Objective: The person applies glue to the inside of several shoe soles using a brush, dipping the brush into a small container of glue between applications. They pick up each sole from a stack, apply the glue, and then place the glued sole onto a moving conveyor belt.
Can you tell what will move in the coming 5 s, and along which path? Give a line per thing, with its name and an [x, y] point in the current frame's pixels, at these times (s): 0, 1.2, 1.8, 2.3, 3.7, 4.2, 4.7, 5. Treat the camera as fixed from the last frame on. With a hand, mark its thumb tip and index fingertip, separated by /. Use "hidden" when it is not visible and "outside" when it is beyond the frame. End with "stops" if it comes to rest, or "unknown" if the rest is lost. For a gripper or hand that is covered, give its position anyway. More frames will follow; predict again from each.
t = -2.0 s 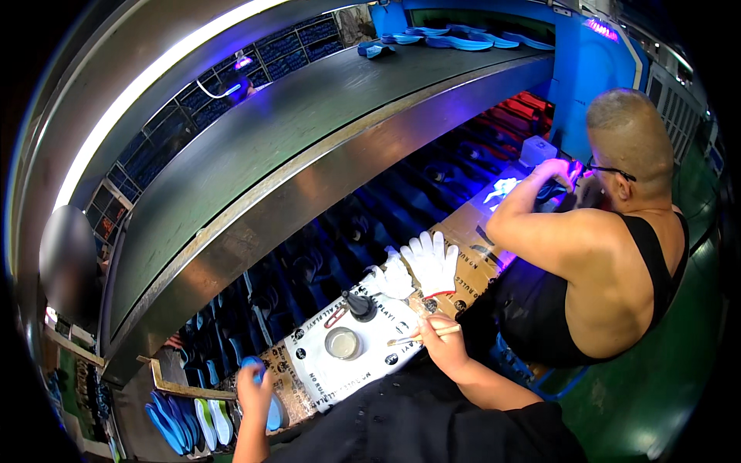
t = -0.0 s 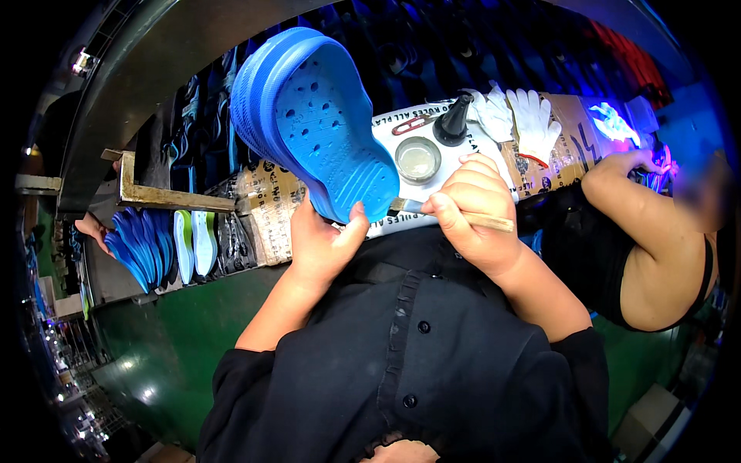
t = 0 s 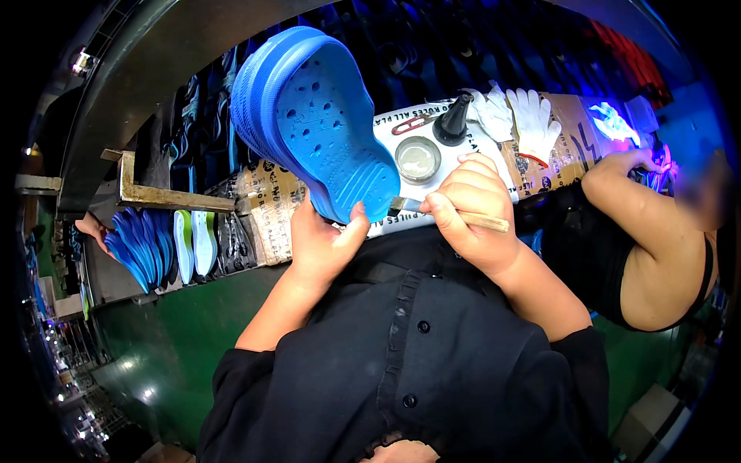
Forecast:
wooden-handled glue brush: [449, 213] [453, 216] [462, 214] [483, 216] [530, 192] [500, 181] [471, 189] [480, 181]
left hand: [359, 208]/[344, 181] [362, 206]/[348, 181] [360, 203]/[343, 176] [357, 200]/[344, 176] [251, 268]/[254, 268] [208, 248]/[213, 248] [181, 272]/[183, 270] [194, 258]/[196, 262]
right hand: [434, 197]/[443, 209] [445, 197]/[446, 211] [449, 195]/[451, 209] [478, 195]/[474, 210] [547, 171]/[530, 185] [514, 155]/[499, 172] [476, 159]/[460, 179] [488, 156]/[471, 175]

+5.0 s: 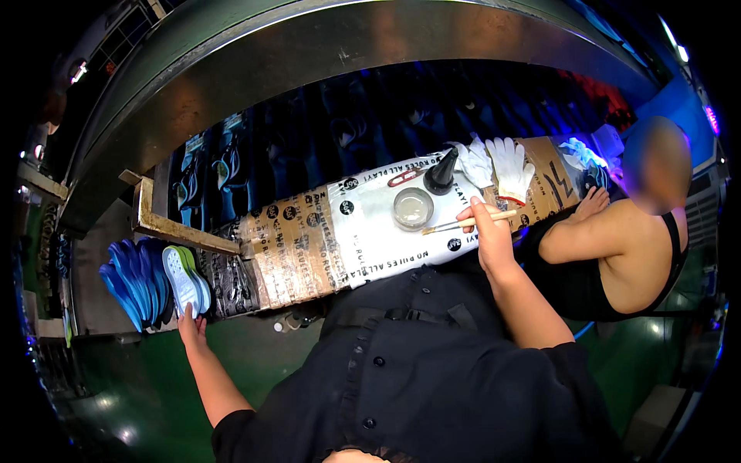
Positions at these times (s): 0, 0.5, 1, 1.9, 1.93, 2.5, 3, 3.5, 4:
wooden-handled glue brush: [469, 222] [469, 207] [437, 205] [463, 201] [463, 202] [432, 253] [440, 247] stops
pale blue soles with lime rim: [181, 280] [186, 288] [300, 276] [302, 234] [302, 229] [310, 209] stops
pale blue soles with lime rim: [198, 286] [201, 287] [317, 279] [341, 286] stops
left hand: [188, 302]/[188, 307] [197, 321]/[196, 320] [287, 322]/[282, 308] [328, 262]/[314, 243] [331, 257]/[315, 238] [354, 248]/[335, 229] stops
right hand: [475, 200]/[460, 218] [468, 189]/[455, 204] [424, 198]/[428, 202] [466, 183]/[450, 196] [469, 183]/[451, 196] [425, 242]/[420, 251] [432, 232]/[430, 245] [432, 232]/[431, 245] [430, 238]/[430, 249]

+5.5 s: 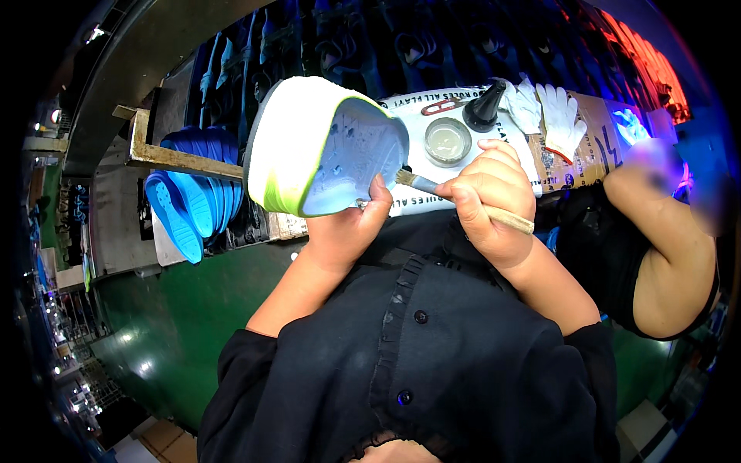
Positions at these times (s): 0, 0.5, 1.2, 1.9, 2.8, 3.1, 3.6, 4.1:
wooden-handled glue brush: [465, 201] [514, 198] [574, 205] [525, 186] [502, 195] [493, 196] [500, 198] [497, 208]
pale blue soles with lime rim: [330, 148] [288, 110] hidden hidden hidden hidden hidden hidden
pale blue soles with lime rim: [352, 221] [352, 221] [352, 221] [335, 194] [347, 117] [348, 115] [357, 120] [343, 119]
left hand: [380, 178]/[373, 157] [353, 160]/[336, 128] unknown
right hand: [454, 189]/[457, 196] [507, 173]/[502, 192] [585, 188]/[566, 198] [530, 169]/[515, 180] [505, 171]/[492, 189] [491, 174]/[486, 192] [490, 177]/[488, 193] [489, 187]/[486, 203]

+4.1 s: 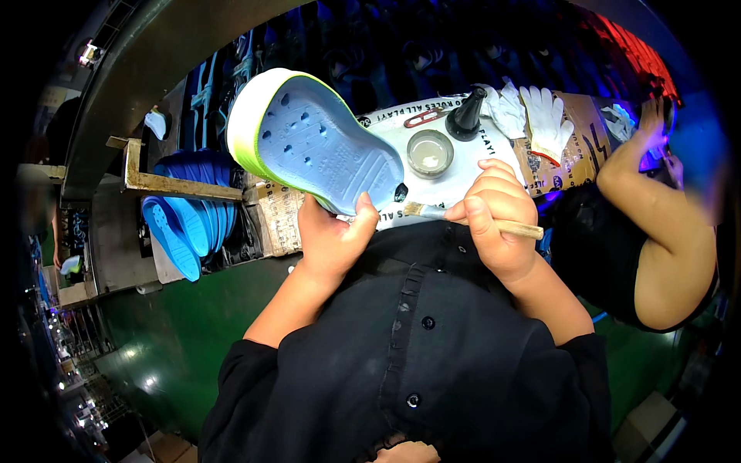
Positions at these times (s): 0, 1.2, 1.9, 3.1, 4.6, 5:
wooden-handled glue brush: [472, 220] [462, 210] [483, 212] [562, 212] [246, 218] [238, 207]
staggered pile of blue soles: [174, 235] [174, 235] [174, 235] [174, 235] [159, 236] [161, 227]
tall stack of blue soles: [215, 215] [215, 215] [215, 215] [215, 215] [215, 215] [204, 194]
right hand: [463, 200]/[462, 215] [461, 190]/[456, 205] [483, 191]/[474, 209] [575, 194]/[552, 204] [239, 232]/[240, 201] [214, 221]/[244, 201]

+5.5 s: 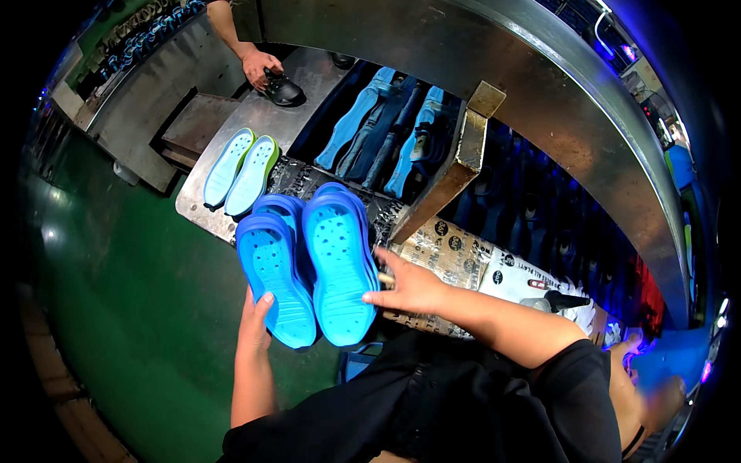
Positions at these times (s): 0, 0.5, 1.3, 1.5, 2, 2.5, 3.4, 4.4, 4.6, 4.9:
wooden-handled glue brush: [386, 279] [403, 294] [502, 292] [512, 298] [573, 344] [560, 343] [554, 349] [552, 323] [561, 328] [559, 331]
staggered pile of blue soles: [276, 273] [323, 326] [461, 262] [474, 272] [502, 299] stops
tall stack of blue soles: [346, 262] [379, 300] [492, 285] [498, 282] stops
small stack of blue soles: [340, 271] [379, 307] [485, 281] [482, 279] [482, 279] [482, 279] [482, 279] [490, 327] [493, 320] [505, 322]
left hand: [270, 294]/[268, 268] [312, 335]/[294, 304] [404, 253]/[382, 237] [395, 265]/[371, 244] [378, 281]/[352, 255] [368, 306]/[355, 290] [445, 281]/[445, 274] [470, 362]/[447, 319] [472, 355]/[449, 314] [487, 352]/[469, 308]
right hand: [366, 301]/[382, 248] [395, 331]/[394, 272] [492, 312]/[493, 272] [503, 317]/[503, 283] [605, 335]/[596, 318] [580, 347]/[566, 344] [576, 351]/[560, 349] [554, 315]/[545, 318] [567, 319]/[555, 321] [565, 322]/[554, 324]

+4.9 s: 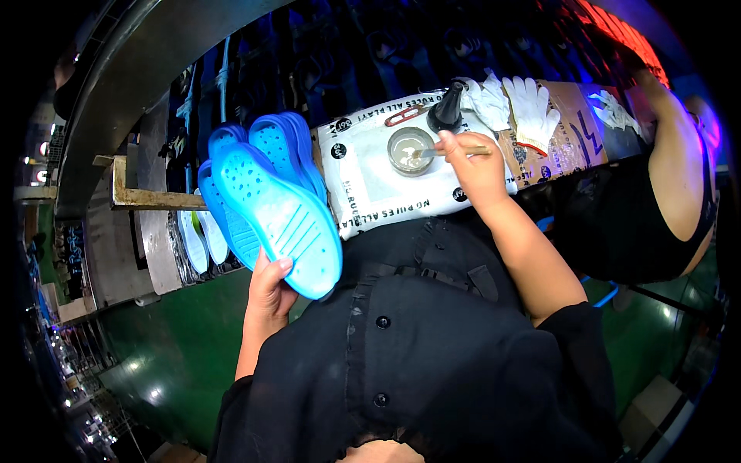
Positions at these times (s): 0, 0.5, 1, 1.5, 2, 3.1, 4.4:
wooden-handled glue brush: [452, 152] [474, 158] [424, 212] [425, 207] [422, 216] [421, 211] [554, 198]
small stack of blue soles: [278, 219] [260, 142] [257, 128] [270, 133] [275, 134] [285, 145] hidden
left hand: [289, 257]/[286, 218] [318, 195]/[276, 161] [328, 197]/[285, 153] [331, 203]/[293, 162] [334, 205]/[295, 164] [338, 202]/[333, 189] unknown
right hand: [441, 137]/[442, 148] [493, 139]/[469, 150] [414, 206]/[415, 207] [414, 193]/[417, 200] [405, 207]/[416, 210] [403, 201]/[416, 207] [567, 181]/[549, 190]

